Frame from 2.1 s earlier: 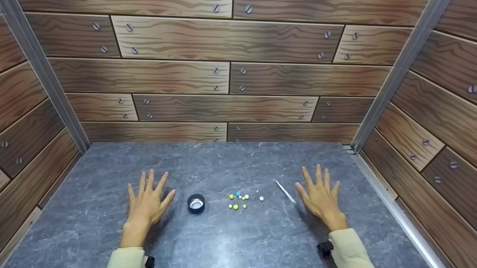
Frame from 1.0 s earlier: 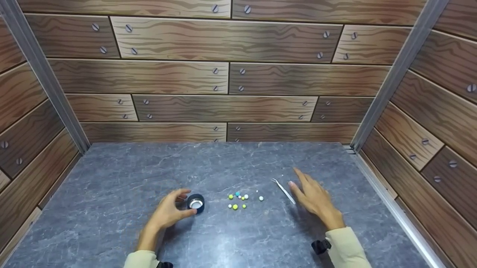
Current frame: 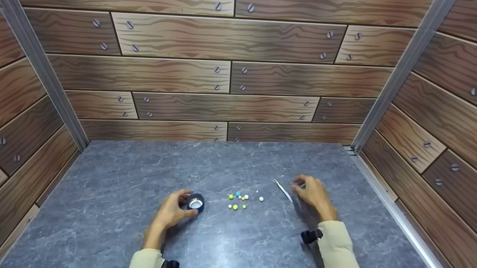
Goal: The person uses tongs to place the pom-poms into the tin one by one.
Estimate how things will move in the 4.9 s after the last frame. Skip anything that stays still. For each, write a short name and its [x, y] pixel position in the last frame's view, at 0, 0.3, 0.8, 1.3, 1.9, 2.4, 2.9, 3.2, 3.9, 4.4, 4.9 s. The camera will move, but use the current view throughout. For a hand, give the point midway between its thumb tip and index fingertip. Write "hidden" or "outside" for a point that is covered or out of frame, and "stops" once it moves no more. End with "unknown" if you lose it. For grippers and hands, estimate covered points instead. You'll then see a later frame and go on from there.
metal tweezers: [284, 191] [284, 191] [284, 190] [283, 190] [283, 191] [283, 187] [278, 180] [275, 181] [274, 182] [272, 189] [275, 193]
right hand: [298, 186] [293, 189] [291, 190] [290, 193] [292, 195] [294, 193] [288, 186] [283, 184] [277, 185] [274, 191] [277, 194]

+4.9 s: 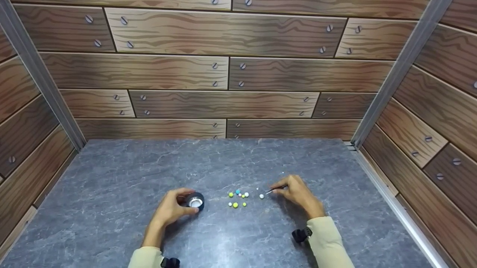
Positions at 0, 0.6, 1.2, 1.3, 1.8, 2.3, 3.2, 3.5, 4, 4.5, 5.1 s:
metal tweezers: [275, 190] [275, 190] [272, 188] [272, 188] [262, 187] [246, 187] [230, 187] [228, 188] [219, 189] [213, 193] [220, 189]
white pom-pom: [262, 197] [262, 196] [259, 194] [258, 194] [249, 192] [234, 192] [218, 193] [215, 195] [206, 195] [200, 199] [198, 202]
right hand: [277, 191] [278, 193] [276, 191] [275, 191] [266, 189] [252, 188] [235, 190] [234, 191] [225, 190] [219, 193] [225, 190]

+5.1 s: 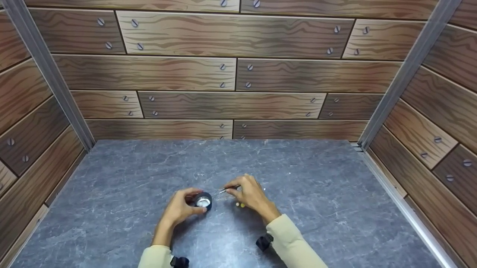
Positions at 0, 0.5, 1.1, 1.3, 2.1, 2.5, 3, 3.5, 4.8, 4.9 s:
metal tweezers: [227, 189] [239, 185] [254, 181] [257, 183] [265, 187] [265, 189] [265, 191] stops
right hand: [233, 191] [244, 187] [258, 184] [261, 186] [268, 190] [268, 192] [268, 193] [270, 195] stops

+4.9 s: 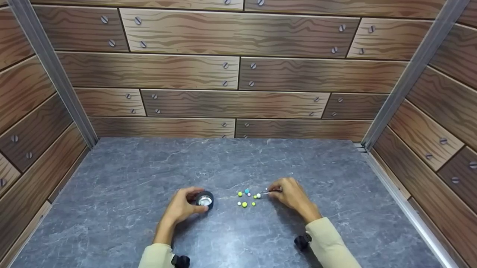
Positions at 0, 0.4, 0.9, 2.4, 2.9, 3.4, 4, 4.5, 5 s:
metal tweezers: [271, 191] [269, 189] [262, 188] [239, 189] [232, 191] [225, 192] [222, 194] [223, 194] [230, 190]
white pom-pom: [259, 196] [256, 192] [249, 190] [226, 193] [219, 195] [212, 197] [208, 199] stops
right hand: [274, 194] [273, 191] [267, 190] [245, 192] [238, 194] [231, 195] [228, 196] [229, 197] [234, 193]

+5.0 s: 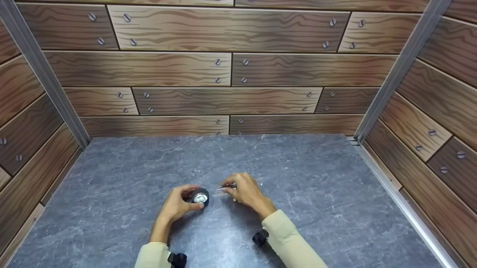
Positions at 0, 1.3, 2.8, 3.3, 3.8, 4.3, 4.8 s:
metal tweezers: [225, 187] [248, 191] [252, 194] [250, 193] [244, 190] [236, 187] [229, 186]
yellow pom-pom: [240, 201] [240, 201] [240, 200] [238, 198] [232, 195] [224, 192] [216, 191]
right hand: [229, 189] [252, 194] [257, 197] [255, 194] [249, 193] [242, 190] [235, 189]

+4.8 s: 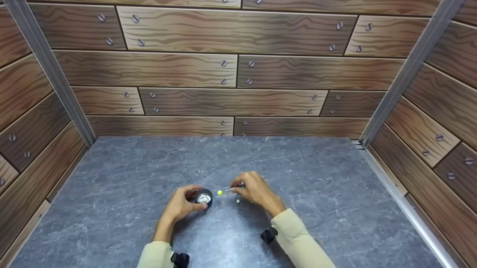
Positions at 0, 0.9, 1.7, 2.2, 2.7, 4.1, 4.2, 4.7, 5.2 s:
metal tweezers: [233, 188] [223, 189] [224, 190] [222, 191] [223, 191] [220, 195] [220, 195] [225, 192] [241, 188]
yellow pom-pom: [220, 192] [210, 193] [211, 194] [210, 195] [211, 195] [208, 199] stops
right hand: [238, 190] [228, 191] [230, 193] [228, 193] [229, 193] [227, 196] [227, 196] [231, 194] [244, 191]

